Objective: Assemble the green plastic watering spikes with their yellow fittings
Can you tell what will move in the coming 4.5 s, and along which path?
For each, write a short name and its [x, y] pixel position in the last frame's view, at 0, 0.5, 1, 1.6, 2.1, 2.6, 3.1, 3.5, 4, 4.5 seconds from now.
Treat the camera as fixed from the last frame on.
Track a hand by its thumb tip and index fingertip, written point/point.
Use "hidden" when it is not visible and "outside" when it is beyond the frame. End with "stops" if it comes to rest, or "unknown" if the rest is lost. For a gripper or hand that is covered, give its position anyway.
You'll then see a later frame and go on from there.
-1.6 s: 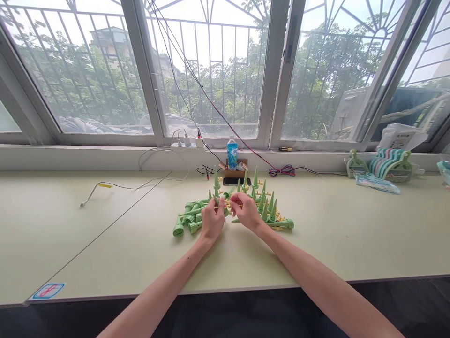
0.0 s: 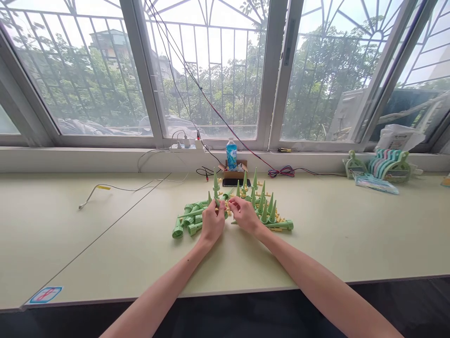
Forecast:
green plastic watering spike: [217, 202] [217, 202] [217, 202] [217, 202] [217, 202] [217, 202] [221, 204] [223, 205] [225, 204] [230, 204]
left hand: [225, 201]/[225, 208] [225, 202]/[226, 208] [225, 202]/[225, 208] [223, 201]/[224, 207] [224, 201]/[224, 208] [224, 198]/[225, 207] [215, 199]/[219, 204] [219, 200]/[223, 204] [226, 201]/[228, 201] [233, 207]/[229, 197]
right hand: [229, 204]/[227, 208] [228, 205]/[223, 207] [228, 206]/[227, 213] [228, 209]/[228, 215] [228, 208]/[232, 216] [229, 206]/[235, 215] [230, 203]/[233, 211] [231, 204]/[233, 212] [233, 200]/[238, 210] [235, 198]/[240, 209]

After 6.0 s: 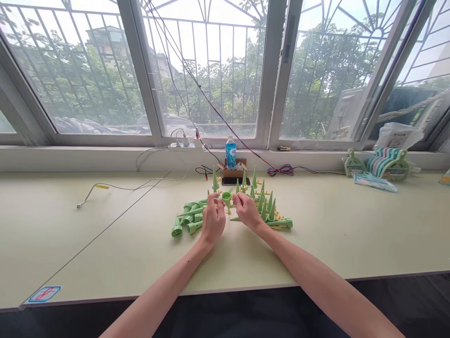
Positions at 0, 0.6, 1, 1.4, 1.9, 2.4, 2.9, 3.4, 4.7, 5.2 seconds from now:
left hand: [222, 201]/[222, 197] [220, 199]/[224, 204] [222, 202]/[225, 202] [223, 206]/[224, 199] [224, 207]/[223, 197] [227, 209]/[228, 201] [223, 202]/[222, 200] unknown

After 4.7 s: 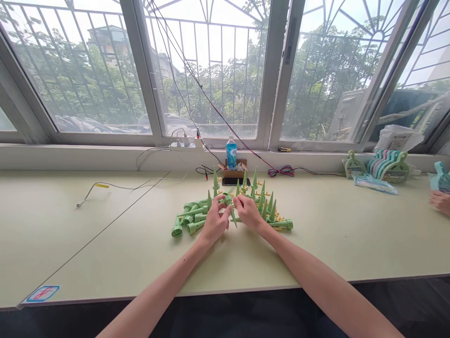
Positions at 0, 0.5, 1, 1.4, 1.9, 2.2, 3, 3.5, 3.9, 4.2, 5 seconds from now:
left hand: [232, 205]/[228, 198] [234, 207]/[229, 199] [233, 208]/[227, 197] [232, 207]/[227, 198] [225, 200]/[227, 212] [222, 197]/[227, 217] [224, 198]/[229, 216] [224, 199]/[232, 215] [227, 198]/[232, 212] [227, 199]/[232, 211] [232, 203]/[233, 204]

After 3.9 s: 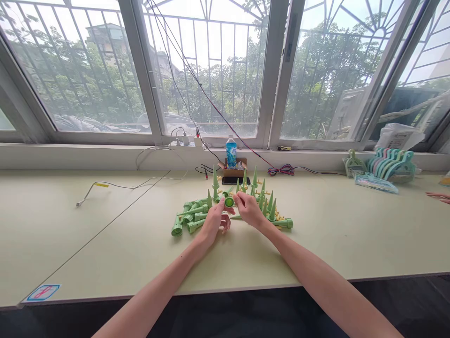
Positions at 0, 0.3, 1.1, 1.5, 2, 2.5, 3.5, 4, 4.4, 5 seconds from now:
left hand: [226, 197]/[233, 211] [227, 198]/[232, 210] [232, 202]/[233, 202] [234, 204]/[234, 197] [232, 204]/[230, 200] [224, 197]/[226, 220] [225, 197]/[230, 218] [229, 200]/[229, 212] [231, 202]/[228, 208] [232, 202]/[231, 201]

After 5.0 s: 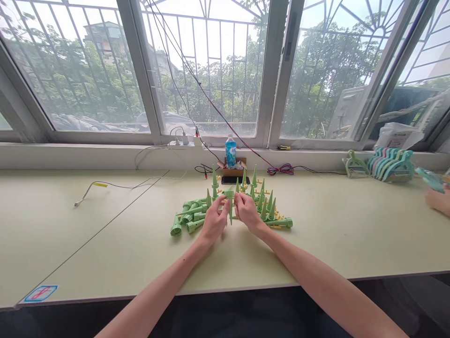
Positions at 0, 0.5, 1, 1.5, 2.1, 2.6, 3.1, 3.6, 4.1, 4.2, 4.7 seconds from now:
left hand: [231, 201]/[230, 200] [223, 195]/[225, 211] [220, 196]/[222, 220] [221, 196]/[228, 220] [222, 197]/[229, 218] [223, 198]/[230, 215] [224, 196]/[231, 208] [228, 199]/[228, 206] [231, 202]/[232, 200] stops

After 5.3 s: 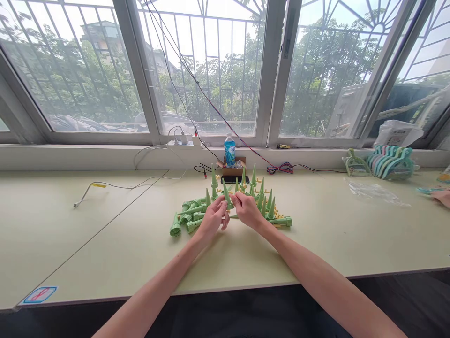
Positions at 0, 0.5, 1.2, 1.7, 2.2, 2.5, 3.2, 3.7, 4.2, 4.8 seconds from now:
left hand: [231, 201]/[233, 197] [231, 201]/[233, 197] [232, 201]/[231, 199] [232, 201]/[233, 199] [232, 202]/[233, 198] [233, 203]/[232, 199] [233, 205]/[234, 199] [226, 197]/[226, 212] [225, 197]/[231, 215] [234, 203]/[230, 205]

